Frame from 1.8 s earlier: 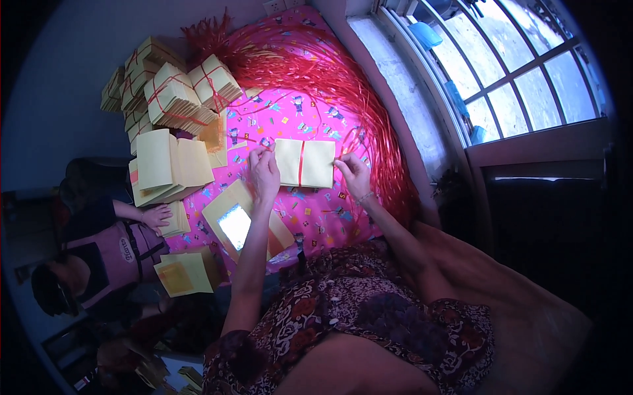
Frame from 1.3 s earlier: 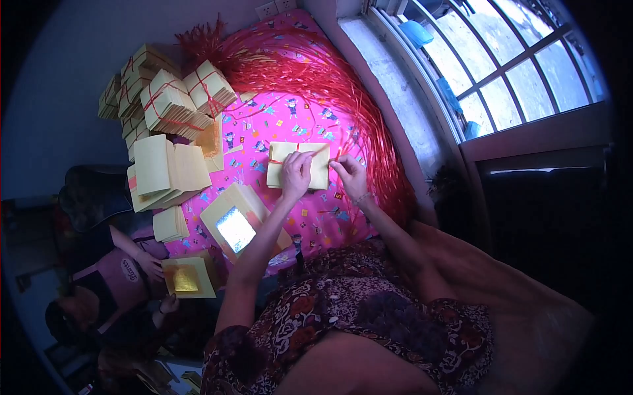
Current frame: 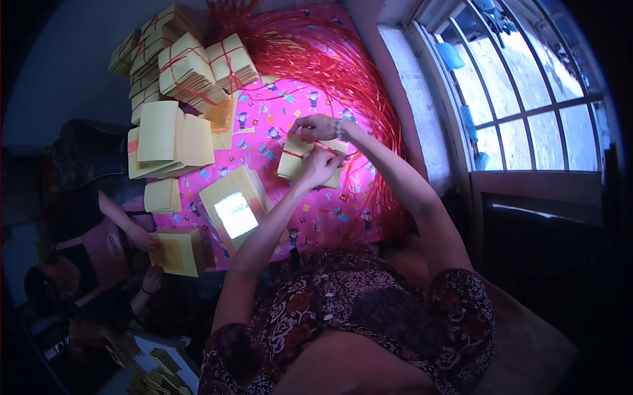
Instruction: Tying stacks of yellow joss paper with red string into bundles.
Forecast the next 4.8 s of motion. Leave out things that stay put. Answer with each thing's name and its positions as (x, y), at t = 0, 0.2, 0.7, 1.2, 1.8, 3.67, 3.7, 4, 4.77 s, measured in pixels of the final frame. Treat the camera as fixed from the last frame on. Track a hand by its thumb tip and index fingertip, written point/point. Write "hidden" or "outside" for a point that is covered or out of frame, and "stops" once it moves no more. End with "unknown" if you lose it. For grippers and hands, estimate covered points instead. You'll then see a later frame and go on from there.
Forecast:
red tying string: (315, 151) (322, 149) (328, 158) (326, 157) (330, 161) stops
left hand: (343, 156)/(341, 163) (343, 154)/(341, 161) (339, 164)/(344, 159) (337, 159)/(342, 155) (325, 162)/(324, 159) (337, 163)/(340, 162) (336, 163)/(339, 162) (335, 158)/(341, 153) (330, 162)/(329, 159)
right hand: (300, 134)/(294, 133) (339, 144)/(345, 143) (348, 156)/(343, 154) (347, 156)/(350, 151) (357, 167)/(362, 169) (346, 163)/(345, 160) (344, 163)/(343, 159) (346, 161)/(343, 157) (352, 163)/(355, 158)

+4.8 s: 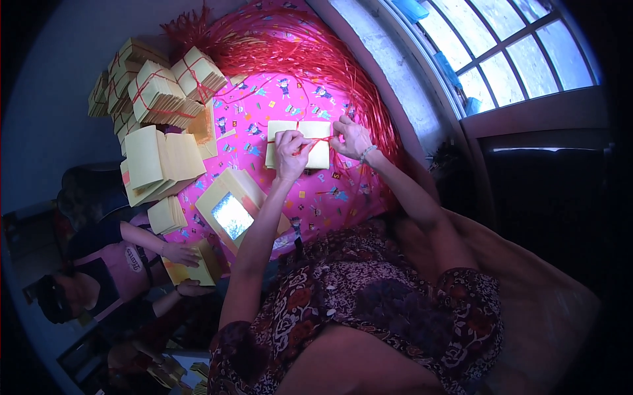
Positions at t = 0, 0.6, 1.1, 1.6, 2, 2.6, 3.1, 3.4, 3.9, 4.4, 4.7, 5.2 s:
stack of yellow joss paper: (298, 144) (298, 144) (298, 136) (286, 149) (292, 150) (296, 154) (299, 153) (298, 152) (285, 154) (273, 141) (223, 103) (174, 58)
red tying string: (311, 141) (295, 140) (295, 146) (288, 149) (293, 152) (297, 155) (299, 151) (298, 150) (286, 153) (269, 136) (222, 94) (177, 52)
left hand: (312, 143)/(310, 141) (281, 142)/(274, 134) (264, 139)/(262, 134) (255, 153)/(256, 152) (258, 147)/(263, 148) (264, 144)/(253, 147) (298, 125)/(288, 119) (295, 124)/(286, 118) (263, 160)/(256, 159) (255, 155)/(277, 144) (229, 114)/(215, 110) (216, 58)/(177, 47)
right hand: (335, 139)/(338, 134) (338, 132)/(337, 134) (323, 145)/(329, 133) (304, 122)/(309, 113) (285, 129)/(289, 117) (297, 131)/(298, 122) (340, 151)/(323, 153) (336, 148)/(318, 148) (328, 135)/(321, 136) (292, 148)/(290, 118) (264, 90)/(265, 84) (227, 49)/(209, 61)

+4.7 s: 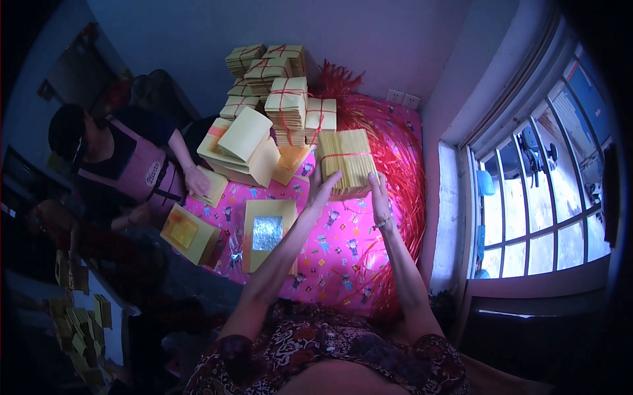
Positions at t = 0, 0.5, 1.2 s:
stack of yellow joss paper: (346, 163) (336, 103) (321, 102)
red tying string: (345, 155) (336, 98) (323, 97)
left hand: (339, 172)/(326, 159) (356, 127)/(342, 95) (334, 133)/(332, 103)
right hand: (369, 176)/(369, 172) (361, 126)/(342, 121) (343, 131)/(342, 137)

